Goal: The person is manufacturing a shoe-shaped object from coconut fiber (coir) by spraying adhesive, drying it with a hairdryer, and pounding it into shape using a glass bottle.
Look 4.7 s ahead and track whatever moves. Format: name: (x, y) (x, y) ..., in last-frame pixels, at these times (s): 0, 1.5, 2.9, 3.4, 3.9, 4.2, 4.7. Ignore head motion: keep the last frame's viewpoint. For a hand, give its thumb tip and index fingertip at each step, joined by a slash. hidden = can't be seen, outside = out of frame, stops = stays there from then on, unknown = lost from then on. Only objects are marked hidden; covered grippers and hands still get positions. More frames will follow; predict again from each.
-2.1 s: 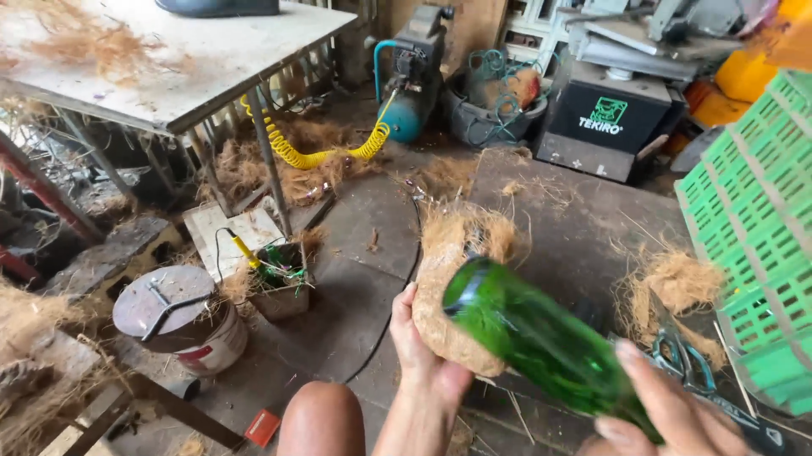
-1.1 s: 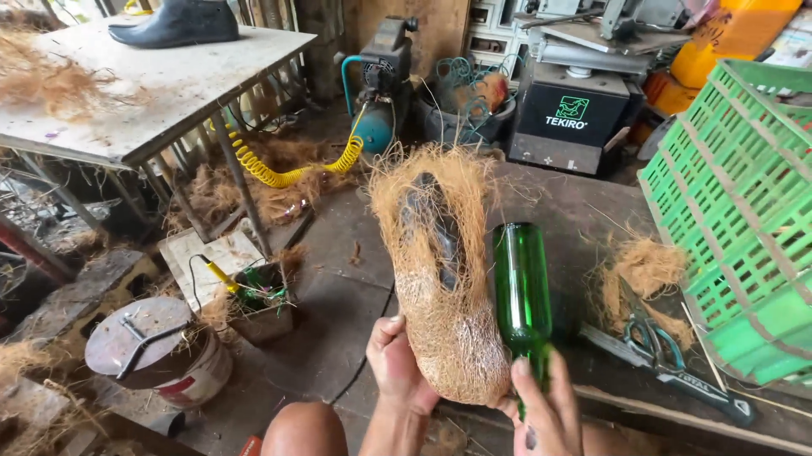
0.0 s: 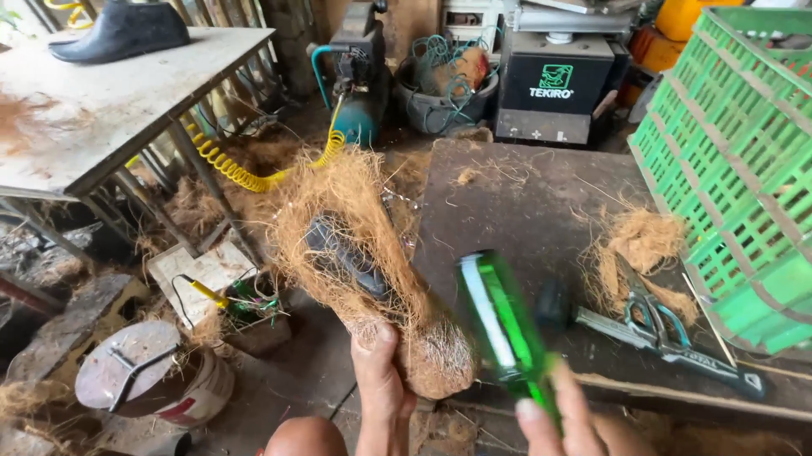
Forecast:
green glass bottle: (504, 327) (472, 443) (591, 277) (613, 119) (472, 220) (479, 254) (595, 280)
coir-covered shoe form: (374, 279) (484, 354) hidden (520, 341) (524, 367) (526, 393) (499, 379)
left hand: (391, 328)/(381, 300) (426, 371)/(441, 360) unknown
right hand: (531, 411)/(543, 361) outside/(527, 389) (538, 349)/(547, 301) (584, 241)/(557, 171) (533, 311)/(505, 233) (536, 334)/(519, 248) (622, 361)/(659, 285)

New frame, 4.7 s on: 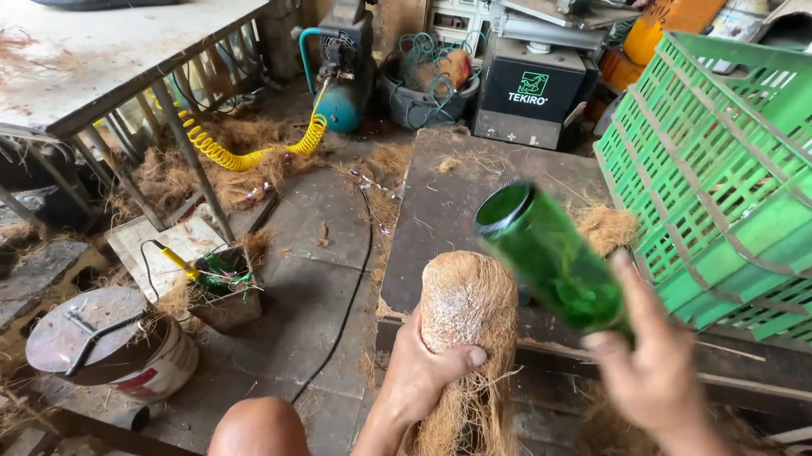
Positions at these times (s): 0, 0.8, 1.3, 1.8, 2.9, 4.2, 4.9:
green glass bottle: (556, 260) (579, 257) (558, 325) (549, 305) (580, 345) (459, 399) (443, 388)
coir-covered shoe form: (467, 355) (465, 371) (466, 372) (468, 364) (460, 353) (346, 393) (345, 402)
left hand: (479, 362)/(473, 305) (482, 385)/(472, 326) (478, 370)/(473, 329) (472, 363)/(467, 318) (452, 413)/(447, 336) (346, 428)/(373, 362) (344, 437)/(357, 352)
right hand: (579, 334)/(612, 262) (578, 362)/(609, 294) (573, 385)/(600, 358) (579, 367)/(585, 313) (514, 406)/(514, 373) outside/(518, 395) (488, 444)/(487, 360)

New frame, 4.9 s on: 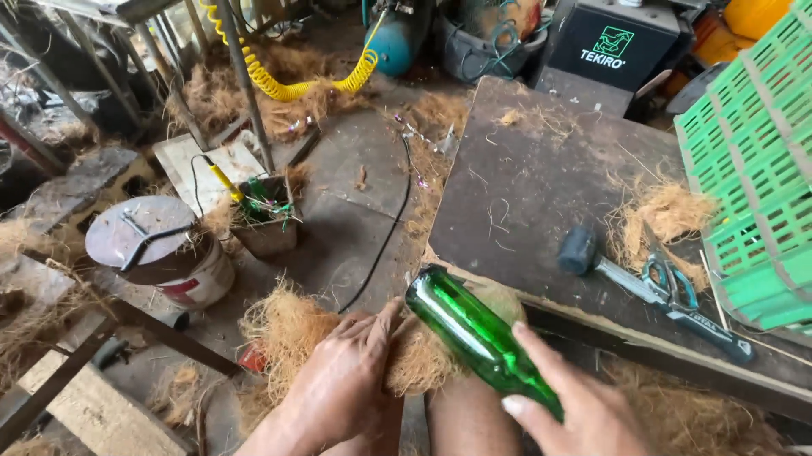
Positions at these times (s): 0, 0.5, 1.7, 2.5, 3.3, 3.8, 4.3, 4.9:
green glass bottle: (480, 337) (470, 321) (530, 284) (526, 327) (505, 316) (555, 294) (477, 345) (578, 309)
left hand: (377, 371)/(396, 293) (389, 363)/(390, 291) (369, 384)/(404, 312) (374, 373)/(402, 316) (394, 384)/(408, 314) (393, 377)/(411, 315) (400, 358)/(397, 305) (410, 347)/(373, 337)
right hand: (523, 395)/(528, 315) (538, 385)/(520, 299) (561, 360)/(565, 284) (542, 393)/(569, 340) (545, 393)/(558, 317) (575, 382)/(605, 317) (490, 412)/(514, 358) (596, 392)/(614, 335)

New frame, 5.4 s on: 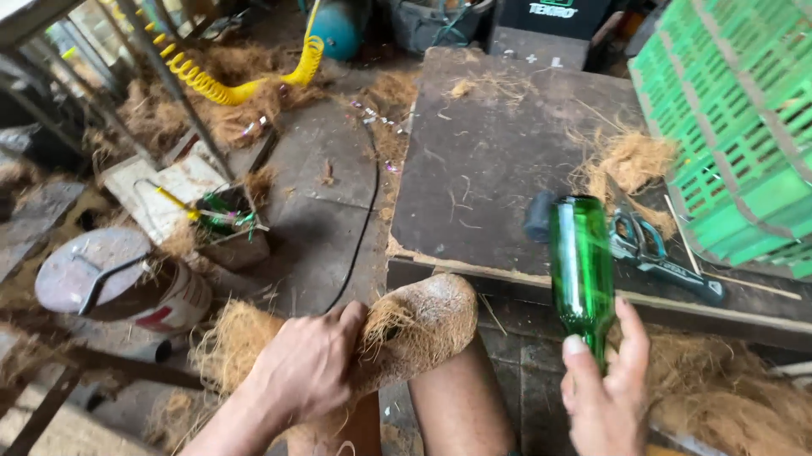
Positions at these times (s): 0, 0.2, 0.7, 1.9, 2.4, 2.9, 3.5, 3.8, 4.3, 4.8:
green glass bottle: (582, 272) (509, 293) (462, 303) (519, 258) (504, 234) (465, 212) (480, 214) (454, 230) (448, 192) (491, 156)
coir-covered shoe form: (355, 345) (353, 344) (352, 350) (363, 333) (369, 305) (387, 265) (388, 265) (375, 273) (375, 262) (391, 263)
left hand: (347, 351)/(347, 335) (337, 348)/(344, 335) (364, 350)/(346, 338) (370, 313)/(358, 321) (380, 278)/(372, 284) (393, 249)/(386, 253) (398, 250)/(388, 255) (402, 250)/(387, 257) (391, 257)/(393, 251) (406, 262)/(393, 255)
right hand: (559, 362)/(606, 311) (525, 370)/(545, 310) (498, 376)/(506, 303) (513, 340)/(548, 291) (522, 304)/(547, 257) (489, 259)/(511, 219) (480, 274)/(512, 235) (471, 280)/(496, 242) (477, 247)/(483, 189) (508, 209)/(532, 161)

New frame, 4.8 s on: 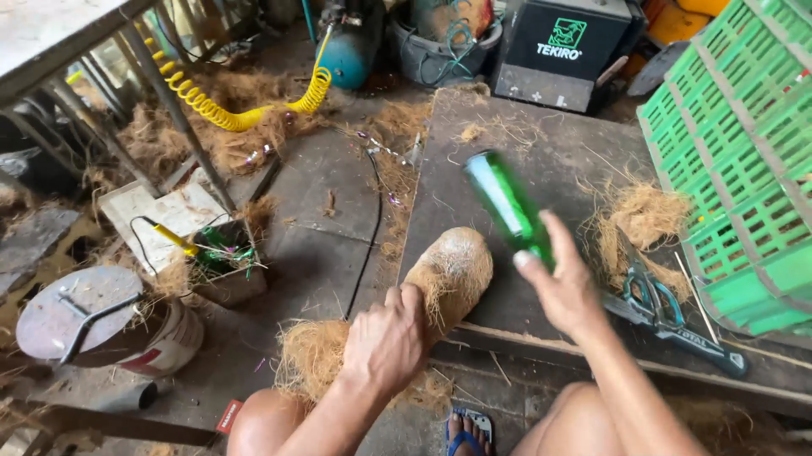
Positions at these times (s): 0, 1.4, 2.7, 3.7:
green glass bottle: (507, 205) (512, 214) (478, 269) (606, 206)
coir-covered shoe form: (403, 310) (400, 287) (395, 296) (439, 291)
left hand: (420, 310)/(406, 302) (420, 320)/(431, 276) (439, 304)/(420, 265) (412, 291)/(409, 278)
right hand: (525, 260)/(548, 211) (556, 247)/(541, 206) (503, 325)/(524, 282) (632, 248)/(647, 219)

